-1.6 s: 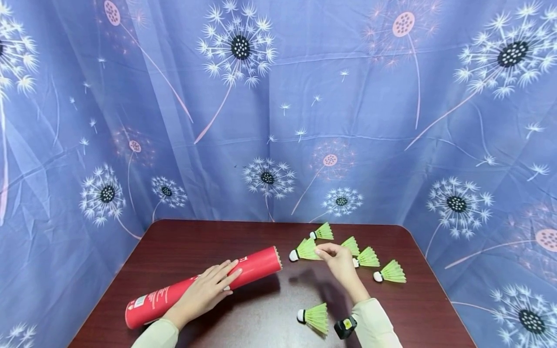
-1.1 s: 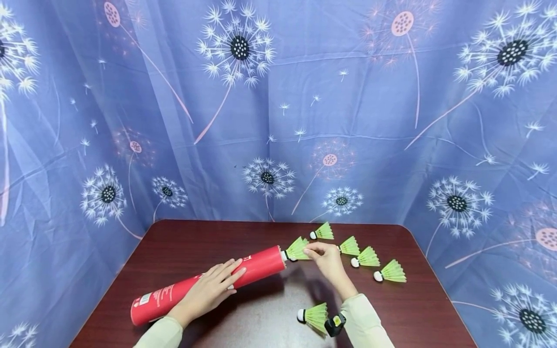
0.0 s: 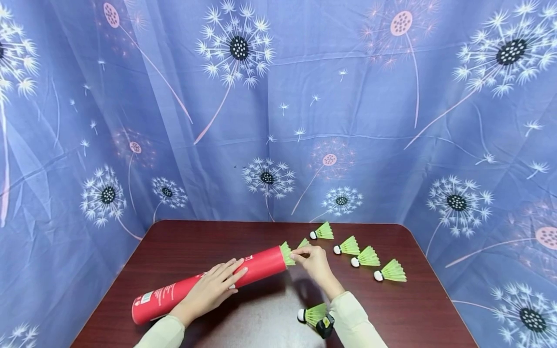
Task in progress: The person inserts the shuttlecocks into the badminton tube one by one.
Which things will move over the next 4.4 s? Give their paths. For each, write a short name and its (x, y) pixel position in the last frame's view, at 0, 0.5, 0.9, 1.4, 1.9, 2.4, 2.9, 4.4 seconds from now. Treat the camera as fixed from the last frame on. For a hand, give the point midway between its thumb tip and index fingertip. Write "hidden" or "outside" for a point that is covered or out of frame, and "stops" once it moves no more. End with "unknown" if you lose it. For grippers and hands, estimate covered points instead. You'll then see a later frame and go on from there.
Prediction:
yellow-green shuttlecock: (313, 315) (313, 315) (313, 315) (313, 315) (313, 315) (313, 315) (313, 315) (314, 296)
right hand: (293, 255) (290, 260) (288, 261) (289, 261) (287, 262) (288, 263) (320, 269) (326, 288)

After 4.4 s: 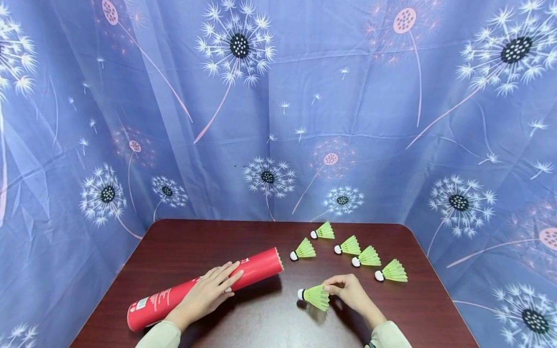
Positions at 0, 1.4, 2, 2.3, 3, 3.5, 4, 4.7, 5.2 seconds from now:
red badminton tube: (205, 289) (210, 291) (212, 291) stops
yellow-green shuttlecock: (315, 296) (294, 264) (293, 264) (292, 263) (291, 262) (292, 263) hidden hidden hidden
right hand: (327, 288) (305, 258) (299, 257) (298, 258) (294, 259) (293, 260) (294, 259) (314, 243) (317, 250)

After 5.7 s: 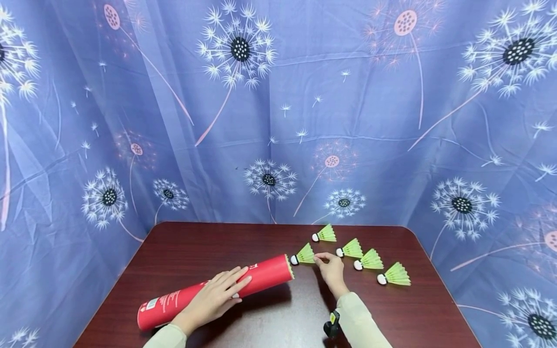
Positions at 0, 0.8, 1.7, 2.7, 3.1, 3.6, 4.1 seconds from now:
yellow-green shuttlecock: (304, 255) (305, 254) (304, 252) (293, 260) (291, 260) (289, 262) hidden
right hand: (318, 257) (319, 257) (320, 256) (307, 265) (302, 267) (296, 268) (293, 271)

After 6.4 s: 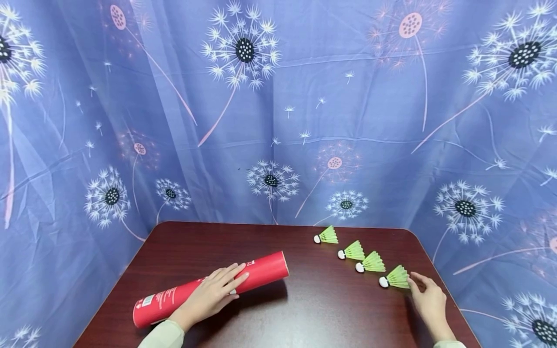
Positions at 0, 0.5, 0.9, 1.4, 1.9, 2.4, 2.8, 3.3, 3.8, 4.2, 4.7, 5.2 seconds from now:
yellow-green shuttlecock: (396, 278) (395, 283) (392, 284) (387, 274) (369, 265) (349, 261) (334, 259) (313, 259) (297, 260) (292, 262) stops
right hand: (414, 276) (414, 286) (412, 289) (406, 280) (387, 273) (365, 268) (350, 264) (329, 263) (310, 262) (301, 265) (299, 266) (294, 268)

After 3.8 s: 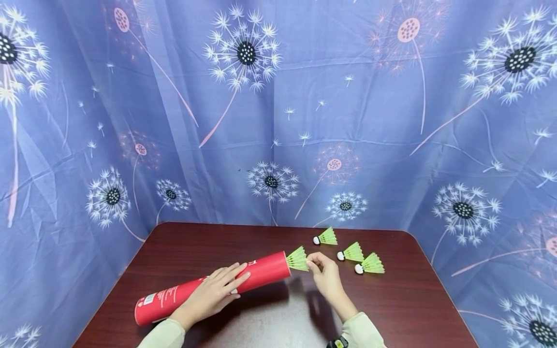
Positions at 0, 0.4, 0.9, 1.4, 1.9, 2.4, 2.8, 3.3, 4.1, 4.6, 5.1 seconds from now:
right hand: (309, 263) (301, 265) (299, 266) (294, 268) (291, 270) (306, 266) (344, 256) (386, 256) (384, 267) stops

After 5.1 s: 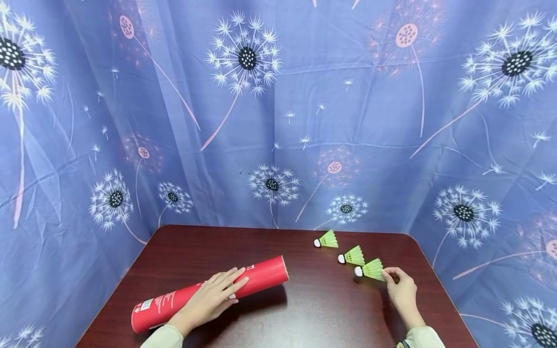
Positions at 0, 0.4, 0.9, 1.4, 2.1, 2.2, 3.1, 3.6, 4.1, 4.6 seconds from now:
yellow-green shuttlecock: (370, 270) (365, 262) (353, 257) (340, 260) (310, 262) (306, 263) (296, 267) (292, 270) hidden hidden
right hand: (387, 272) (382, 265) (371, 262) (356, 265) (328, 267) (324, 268) (306, 272) (299, 276) (297, 279) (328, 267)

